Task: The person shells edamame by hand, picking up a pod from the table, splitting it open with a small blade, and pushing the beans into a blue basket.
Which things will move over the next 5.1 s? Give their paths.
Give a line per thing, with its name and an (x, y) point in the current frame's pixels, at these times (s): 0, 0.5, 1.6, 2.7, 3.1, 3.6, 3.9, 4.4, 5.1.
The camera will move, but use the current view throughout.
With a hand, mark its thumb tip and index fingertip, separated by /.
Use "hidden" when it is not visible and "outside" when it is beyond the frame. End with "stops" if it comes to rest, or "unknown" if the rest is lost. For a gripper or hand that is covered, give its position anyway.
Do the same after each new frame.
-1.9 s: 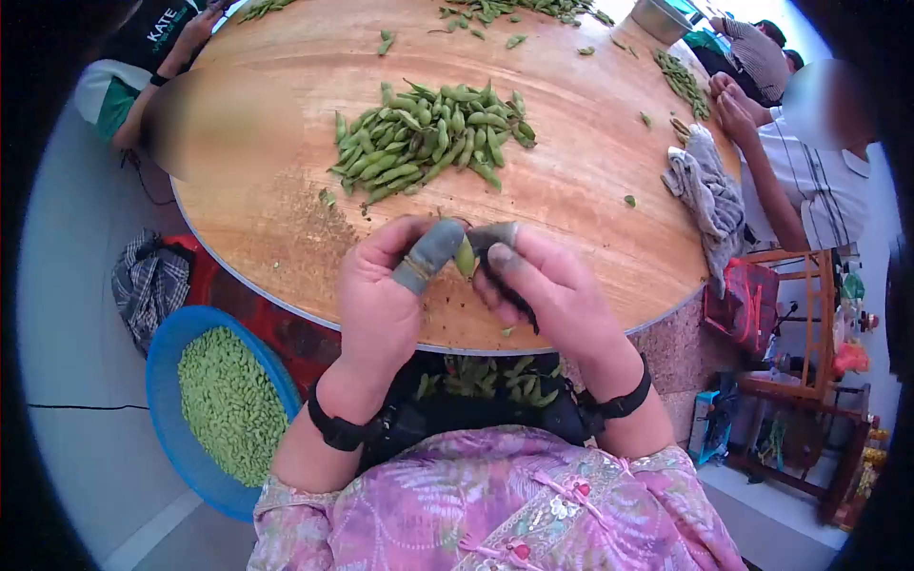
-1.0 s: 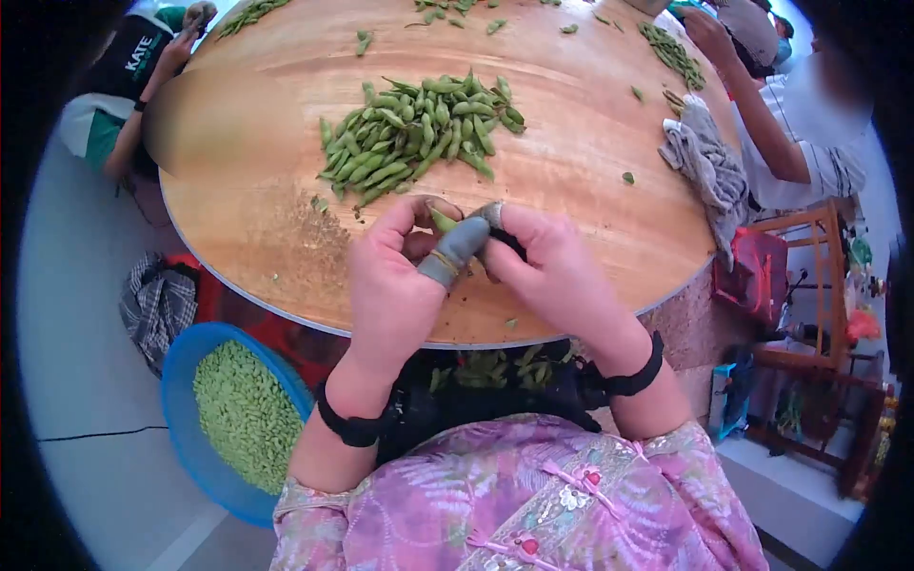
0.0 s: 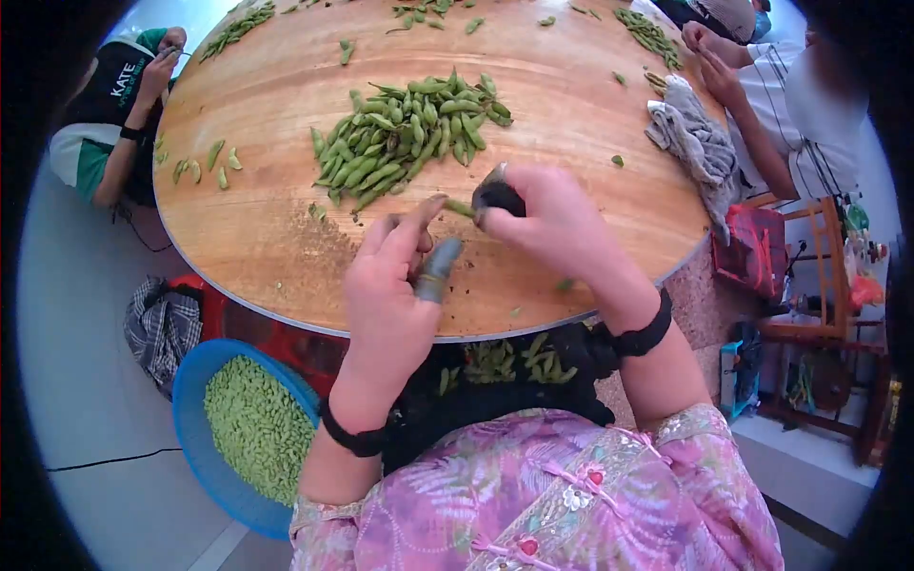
small black-handled blade: (497, 198) (506, 271) (488, 245) (507, 240) (493, 202) (494, 195) (496, 126) (496, 227) (501, 241)
green edamame pod: (458, 207) (451, 230) (459, 229) (457, 250) (447, 237) (464, 242) hidden hidden hidden
green edamame pod: hidden hidden hidden hidden hidden hidden (471, 142) (450, 218) (440, 233)
left hand: (441, 250)/(448, 214) (430, 221)/(447, 206) (458, 234)/(467, 212) (434, 238)/(445, 215) (455, 253)/(443, 228) (438, 243)/(444, 231) (387, 222)/(392, 212) (446, 225)/(449, 209) (451, 237)/(458, 233)
right hand: (492, 212)/(503, 200) (489, 236)/(485, 275) (488, 238)/(484, 254) (473, 210)/(464, 220) (463, 203)/(469, 218) (472, 207)/(472, 219) (487, 147)/(495, 141) (472, 243)/(471, 250) (473, 250)/(475, 265)

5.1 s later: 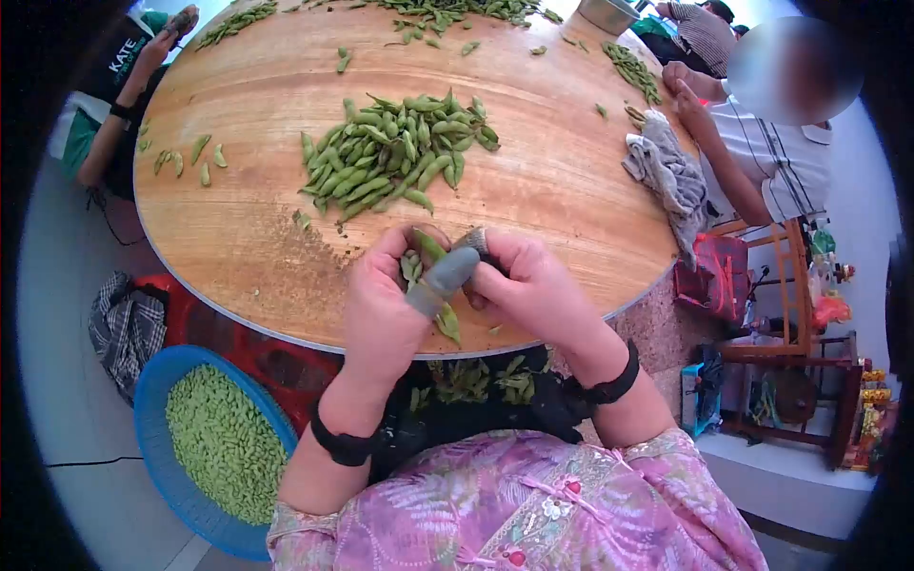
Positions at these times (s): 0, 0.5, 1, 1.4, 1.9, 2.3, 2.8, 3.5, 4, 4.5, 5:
small black-handled blade: (488, 261) (466, 265) (513, 271) (489, 282) (464, 217) (468, 249) (482, 261) (501, 169) (521, 165) (497, 269) (474, 277)
green edamame pod: (431, 250) (439, 248) (474, 261) (409, 258) hidden hidden hidden hidden hidden hidden hidden
green edamame pod: hidden hidden hidden hidden (431, 252) (442, 244) (457, 257) (444, 242) hidden hidden hidden
green edamame pod: hidden hidden hidden hidden hidden hidden hidden hidden (488, 169) (467, 256) (446, 265)
left hand: (444, 254)/(450, 250) (436, 251)/(432, 224) (467, 282)/(471, 253) (404, 275)/(401, 255) (415, 278)/(411, 249) (428, 251)/(420, 231) (450, 254)/(440, 244) (447, 247)/(445, 227) (477, 249)/(467, 225) (444, 238)/(448, 222) (431, 248)/(426, 239)
right hand: (461, 268)/(461, 283) (462, 254)/(457, 269) (482, 230)/(475, 248) (478, 300)/(495, 315) (439, 246)/(443, 248) (468, 229)/(460, 247) (475, 255)/(471, 282) (493, 183)/(492, 171) (507, 185)/(502, 175) (482, 259)/(481, 276) (461, 259)/(454, 283)

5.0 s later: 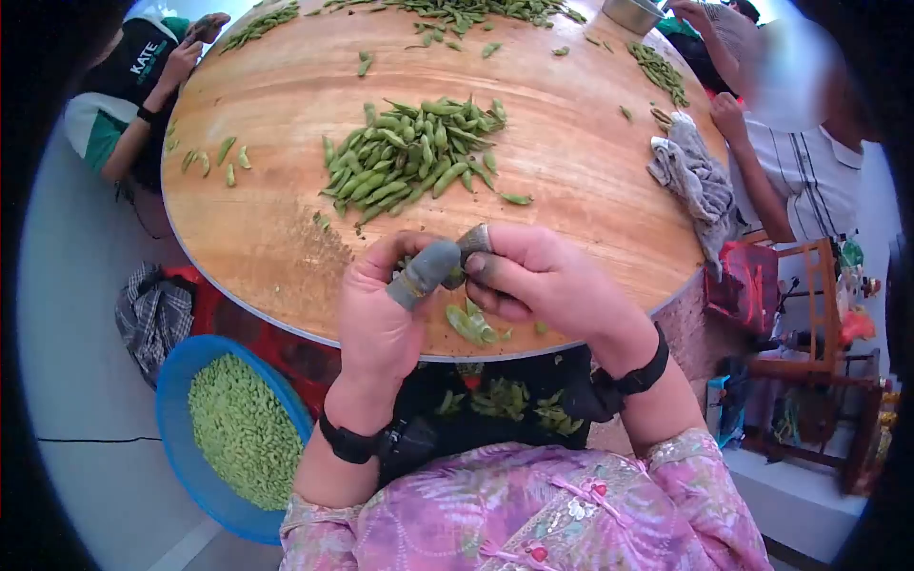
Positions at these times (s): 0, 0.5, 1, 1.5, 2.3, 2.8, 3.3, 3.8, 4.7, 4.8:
small black-handled blade: (483, 284) (497, 289) (493, 279) (476, 243) (473, 320) (507, 217) (489, 274) (481, 275) (486, 261) (485, 258)
green edamame pod: (454, 271) (460, 264) (464, 257) (457, 240) (412, 235) hidden hidden hidden hidden hidden
green edamame pod: (516, 198) (516, 198) (516, 198) (516, 198) (516, 198) (466, 228) (443, 243) (452, 260) (441, 254) (445, 253)
left hand: (439, 254)/(434, 245) (448, 246)/(448, 242) (454, 240)/(438, 239) (448, 250)/(435, 235) (395, 226)/(412, 227) (431, 228)/(439, 220) (422, 229)/(416, 221) (443, 246)/(440, 240) (444, 256)/(435, 244) (443, 256)/(434, 243)
right hand: (470, 266)/(463, 289) (479, 266)/(480, 295) (481, 241)/(471, 267) (473, 243)/(462, 253) (477, 353)/(471, 347) (483, 231)/(484, 232) (471, 242)/(463, 273) (467, 246)/(468, 281) (468, 256)/(458, 259) (469, 253)/(462, 258)

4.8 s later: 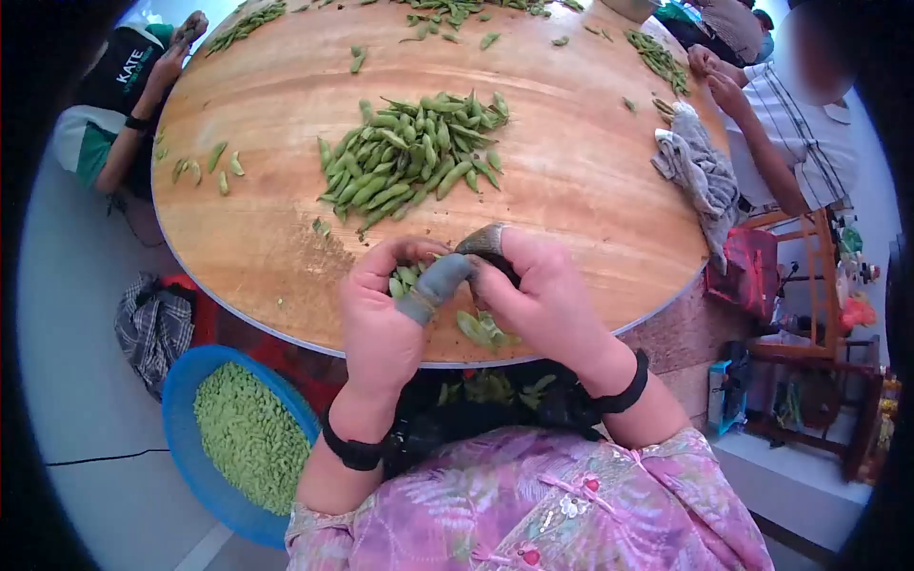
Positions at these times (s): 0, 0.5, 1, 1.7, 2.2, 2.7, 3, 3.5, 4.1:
small black-handled blade: (496, 263) (507, 161) (505, 272) (498, 260) (489, 252) (484, 262) (540, 206) (505, 194) (520, 293)
green edamame pod: hidden (491, 161) (472, 288) (457, 258) (450, 260) (437, 268) hidden hidden hidden
green edamame pod: hidden hidden (483, 207) (483, 207) (483, 207) (483, 207) (483, 207) (474, 205) (470, 257)
left hand: (453, 263)/(443, 250) (430, 266)/(427, 239) (493, 297)/(456, 228) (458, 252)/(417, 197) (435, 265)/(422, 249) (422, 265)/(431, 259) (424, 283)/(428, 264) (455, 262)/(442, 234) (454, 245)/(446, 237)
right hand: (479, 259)/(472, 263) (514, 165)/(516, 161) (498, 280)/(516, 276) (472, 271)/(465, 273) (467, 261)/(470, 262) (469, 275)/(465, 260) (533, 212)/(517, 184) (498, 203)/(507, 190) (502, 263)/(494, 292)

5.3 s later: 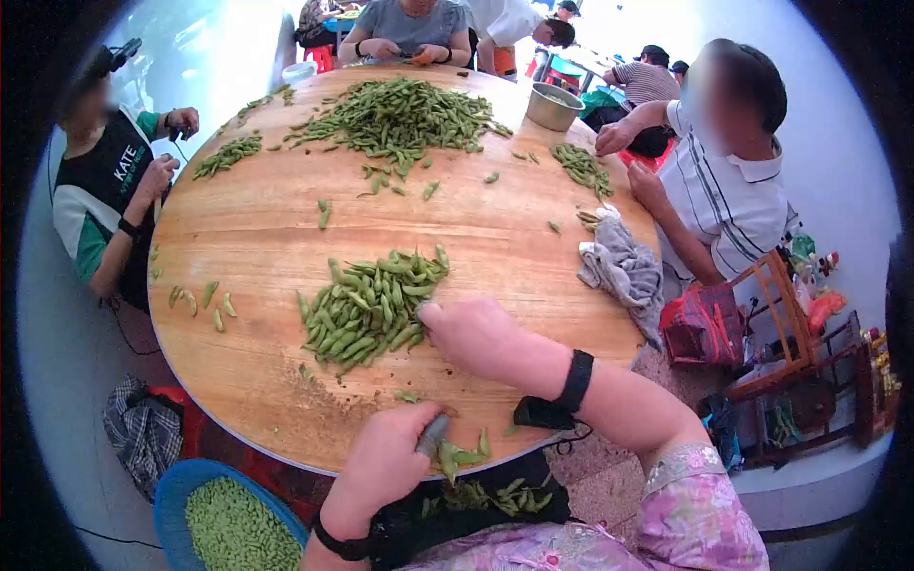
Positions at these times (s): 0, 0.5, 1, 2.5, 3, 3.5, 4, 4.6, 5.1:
small black-handled blade: hidden (473, 305) (443, 401) (426, 407) (431, 337) (455, 401) (413, 362) (440, 391) (445, 390)
green edamame pod: hidden (460, 312) (426, 403) (406, 402) hidden hidden hidden hidden hidden
green edamame pod: hidden hidden hidden hidden (415, 345) (424, 418) (420, 427) (418, 386) (429, 391)
left hand: (422, 424)/(435, 404) (427, 407)/(439, 394) (410, 400)/(408, 385) (395, 398)/(392, 388) (373, 394)/(373, 371) (421, 425)/(418, 411) (407, 419)/(416, 401) (403, 390)/(397, 380) (416, 382)/(413, 372)
right hand: (434, 335)/(439, 324) (471, 315)/(469, 297) (432, 400)/(431, 414) (414, 411)/(419, 408) (431, 335)/(437, 329) (440, 410)/(443, 403) (425, 377)/(431, 367) (429, 385)/(427, 396) (442, 383)/(439, 400)

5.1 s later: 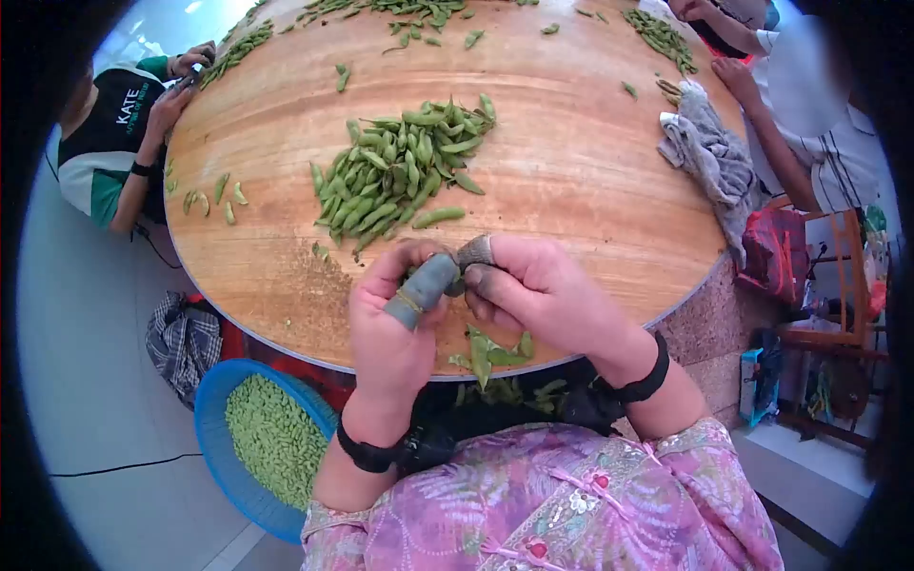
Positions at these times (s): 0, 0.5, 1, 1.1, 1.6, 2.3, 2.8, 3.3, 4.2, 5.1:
small black-handled blade: (477, 276) (491, 317) (465, 317) (477, 321) (441, 299) (462, 237) (465, 297) (491, 273) (469, 299) (472, 312)
green edamame pod: (454, 277) (448, 300) (437, 288) (431, 287) (425, 291) hidden hidden hidden hidden hidden
green edamame pod: (438, 216) (438, 216) (438, 216) (438, 216) (438, 216) (427, 251) (430, 287) (438, 260) (430, 305) (423, 273)
left hand: (436, 265)/(433, 251) (431, 274)/(434, 271) (436, 300)/(428, 290) (433, 297)/(428, 286) (415, 292)/(412, 282) (387, 285)/(399, 255) (413, 279)/(400, 277) (438, 280)/(433, 266) (406, 278)/(415, 239) (429, 286)/(425, 270)
right hand: (472, 267)/(469, 289) (469, 289)/(461, 317) (450, 296)/(442, 313) (453, 292)/(443, 309) (448, 307)/(455, 304) (449, 260)/(449, 255) (455, 289)/(460, 314) (471, 274)/(463, 285) (463, 309)/(466, 295) (456, 291)/(460, 319)

